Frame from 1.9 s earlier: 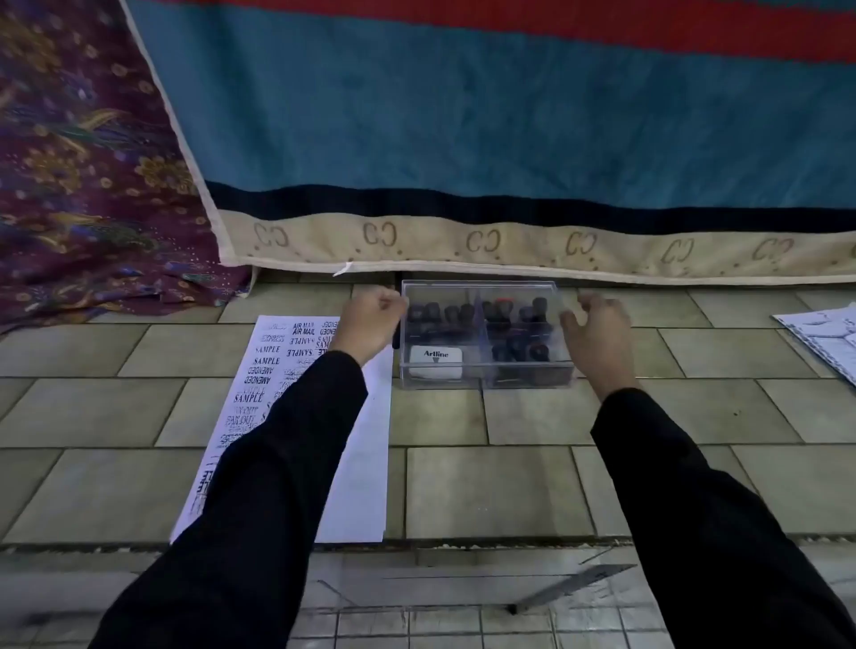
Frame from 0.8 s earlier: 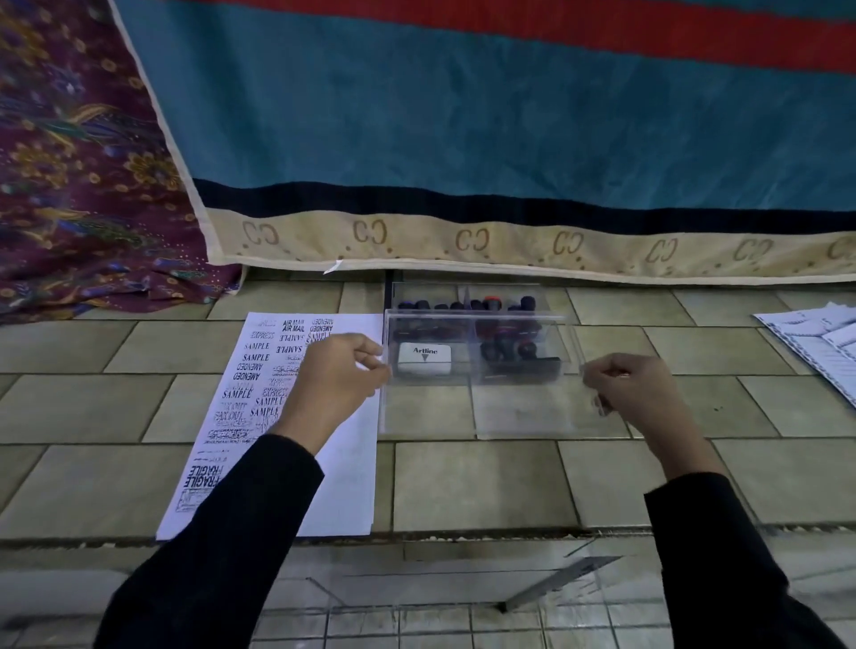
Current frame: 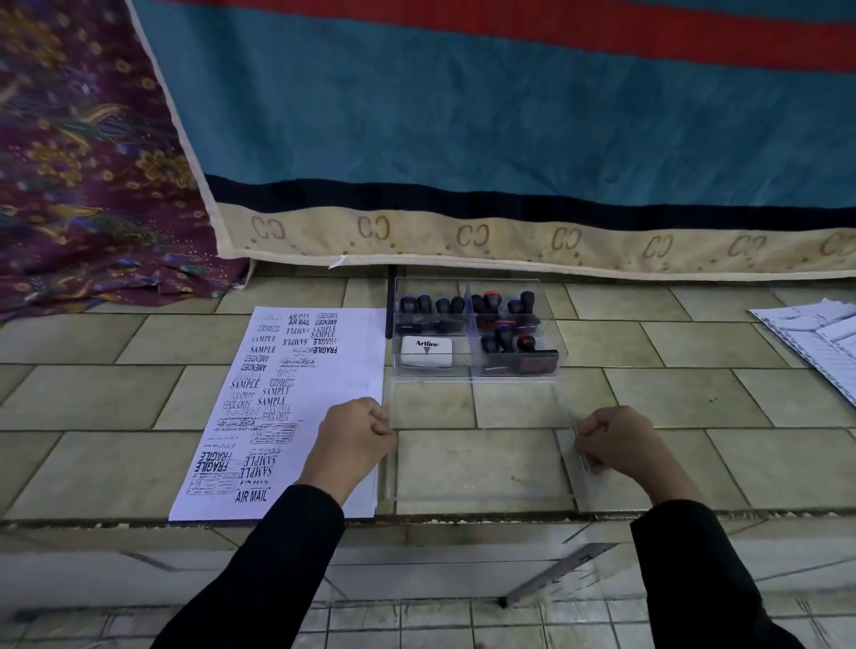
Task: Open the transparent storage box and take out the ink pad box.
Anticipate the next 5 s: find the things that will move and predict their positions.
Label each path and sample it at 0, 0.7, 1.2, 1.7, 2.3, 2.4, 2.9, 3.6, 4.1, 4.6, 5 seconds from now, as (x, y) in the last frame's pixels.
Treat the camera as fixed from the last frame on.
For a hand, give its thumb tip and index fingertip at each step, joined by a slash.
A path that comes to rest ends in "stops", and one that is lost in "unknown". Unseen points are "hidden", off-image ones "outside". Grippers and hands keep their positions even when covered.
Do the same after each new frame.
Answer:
white Artline ink pad box: (427, 351) (427, 351) (424, 351) (427, 344) (424, 315) (421, 346) (423, 399) (421, 401) (420, 400) (421, 391) (421, 389)
left hand: (386, 439)/(390, 428) (356, 395)/(356, 385) (359, 394)/(358, 383) (359, 392)/(358, 383) (365, 371)/(365, 351) (369, 372)/(370, 350) (409, 427)/(403, 374) (407, 423)/(402, 381) (410, 426)/(396, 391) stops
right hand: (583, 445)/(582, 444) (424, 343)/(427, 323) (429, 367)/(427, 340) (437, 360)/(439, 344) (430, 338)/(432, 307) (430, 374)/(427, 339) (429, 414)/(423, 385) (431, 423)/(429, 388) (438, 368)/(430, 358) (438, 353)/(435, 348) (441, 348)/(441, 341)

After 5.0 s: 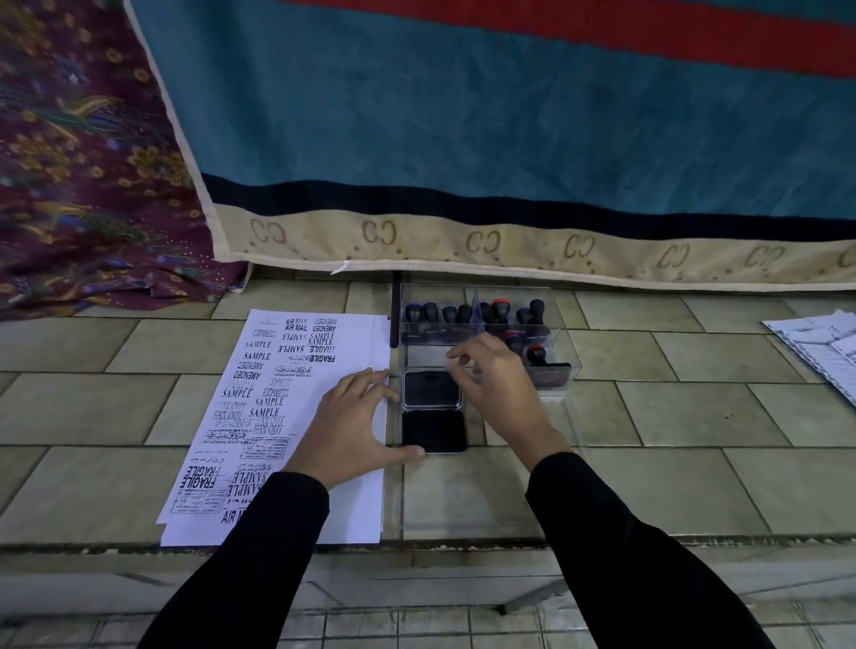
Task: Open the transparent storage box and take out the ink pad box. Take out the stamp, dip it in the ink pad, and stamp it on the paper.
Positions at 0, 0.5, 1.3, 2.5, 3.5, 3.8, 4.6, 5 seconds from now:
purple-topped stamp: (515, 347) (516, 341) (521, 328) (436, 406) (383, 357) (330, 350) (320, 356) (351, 338)
left hand: (420, 451)/(401, 403) (370, 405)/(374, 395) (372, 407)/(375, 395) (219, 405)/(219, 388) (227, 404)/(222, 383) stops
right hand: (451, 362)/(450, 354) (514, 342)/(524, 341) (518, 327)/(530, 308) (420, 409)/(433, 391) (379, 360)/(385, 335) (326, 347)/(331, 331) (320, 349)/(325, 339) (351, 333)/(356, 319)

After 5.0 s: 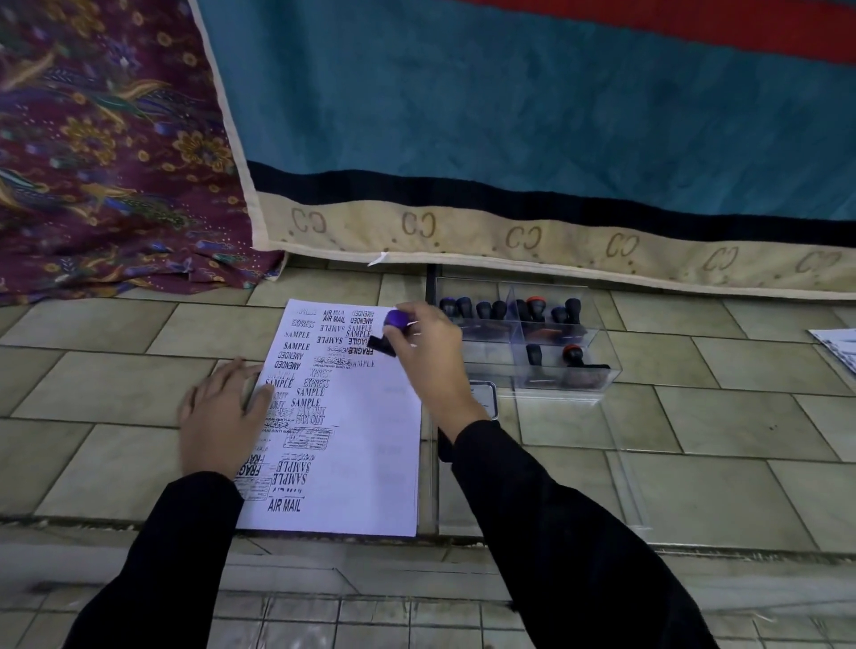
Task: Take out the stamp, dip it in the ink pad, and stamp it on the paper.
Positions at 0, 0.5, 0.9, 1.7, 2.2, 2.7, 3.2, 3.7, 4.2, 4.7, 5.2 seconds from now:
purple-topped stamp: (392, 331) (474, 409) (477, 419) (465, 400) (352, 351) (349, 358) (347, 361) (482, 305) (526, 424) (519, 422) (518, 421)
right hand: (390, 326)/(395, 311) (465, 412)/(467, 391) (469, 421)/(465, 399) (454, 395)/(458, 384) (346, 347)/(350, 333) (344, 355)/(344, 342) (345, 362)/(345, 351) (480, 313)/(486, 281) (529, 449)/(528, 432) (508, 434)/(523, 411) (531, 342)/(537, 346)

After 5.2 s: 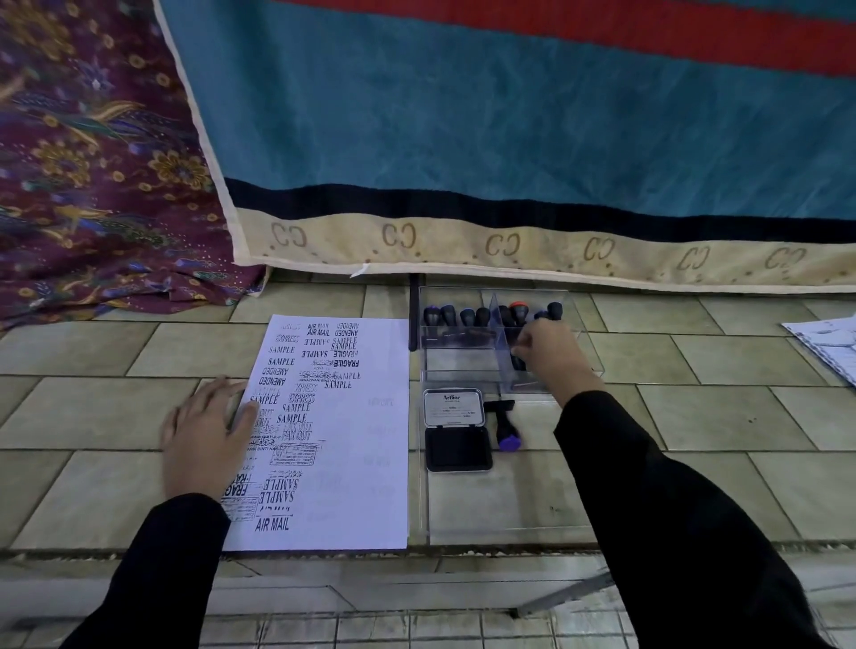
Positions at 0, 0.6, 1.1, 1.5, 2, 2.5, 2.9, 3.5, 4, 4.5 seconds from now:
blue-topped stamp: (518, 359) (525, 356) (462, 408) (459, 428) (441, 410) (336, 377) (330, 383) (362, 353) (460, 412) (465, 423)
right hand: (515, 347)/(521, 351) (522, 342)/(521, 336) (461, 406)/(463, 387) (450, 432)/(456, 421) (435, 408)/(441, 396) (333, 372)/(338, 364) (328, 378)/(331, 368) (365, 348)/(367, 337) (458, 413)/(456, 398) (458, 420)/(457, 409)

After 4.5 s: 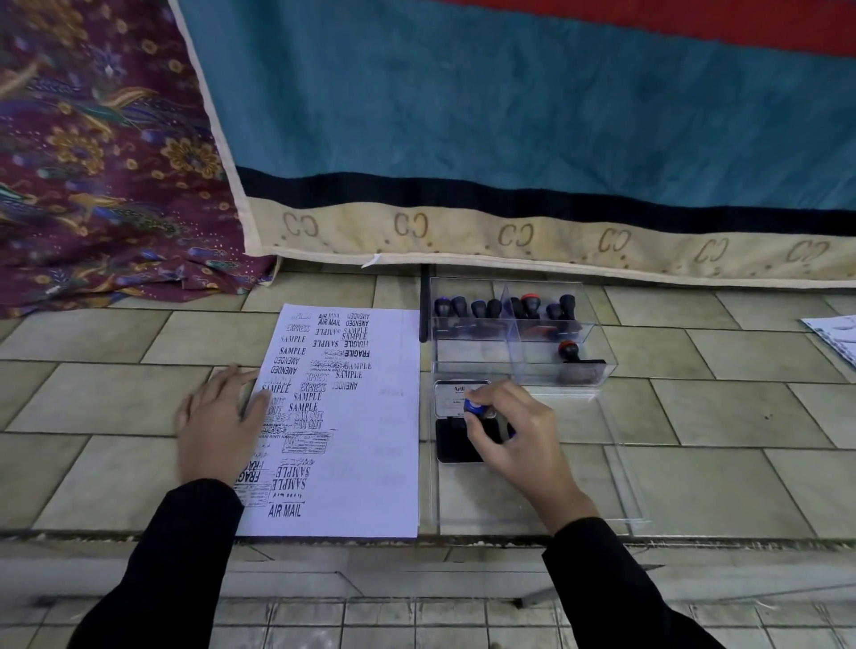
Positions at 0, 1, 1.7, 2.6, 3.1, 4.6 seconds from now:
blue-topped stamp: (476, 415) (466, 404) (335, 379) (339, 378) (522, 340) (542, 400)
right hand: (470, 411)/(469, 400) (457, 402)/(458, 390) (336, 375)/(337, 365) (340, 372)/(337, 361) (525, 358)/(525, 337) (563, 341)/(570, 340)

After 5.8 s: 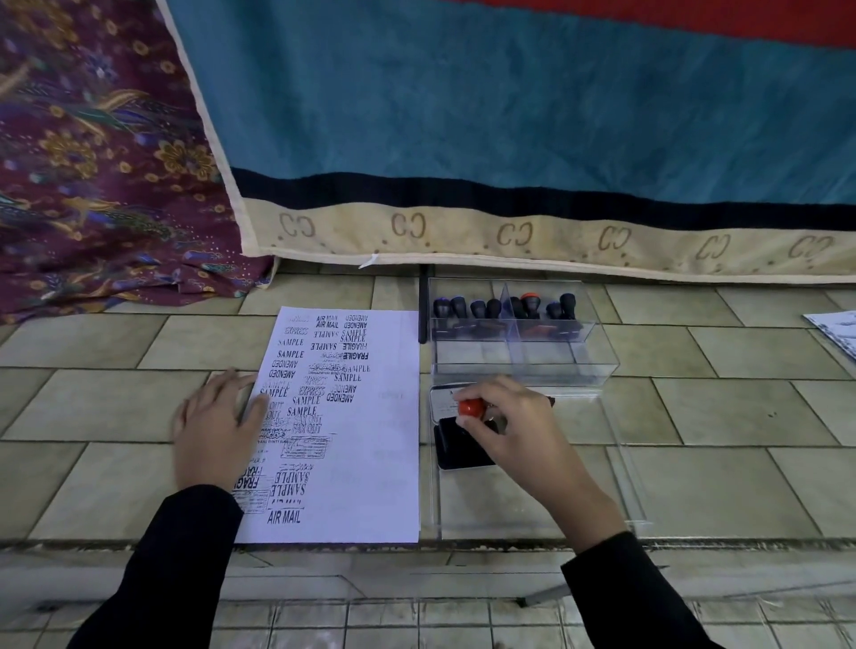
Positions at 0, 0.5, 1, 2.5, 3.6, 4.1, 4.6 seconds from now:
wide red-topped stamp: (469, 415) (470, 426) (441, 398) (457, 355) (472, 428) stops
right hand: (459, 418)/(454, 400) (459, 431)/(453, 410) (439, 406)/(430, 381) (452, 354)/(444, 329) (469, 430)/(458, 410) stops

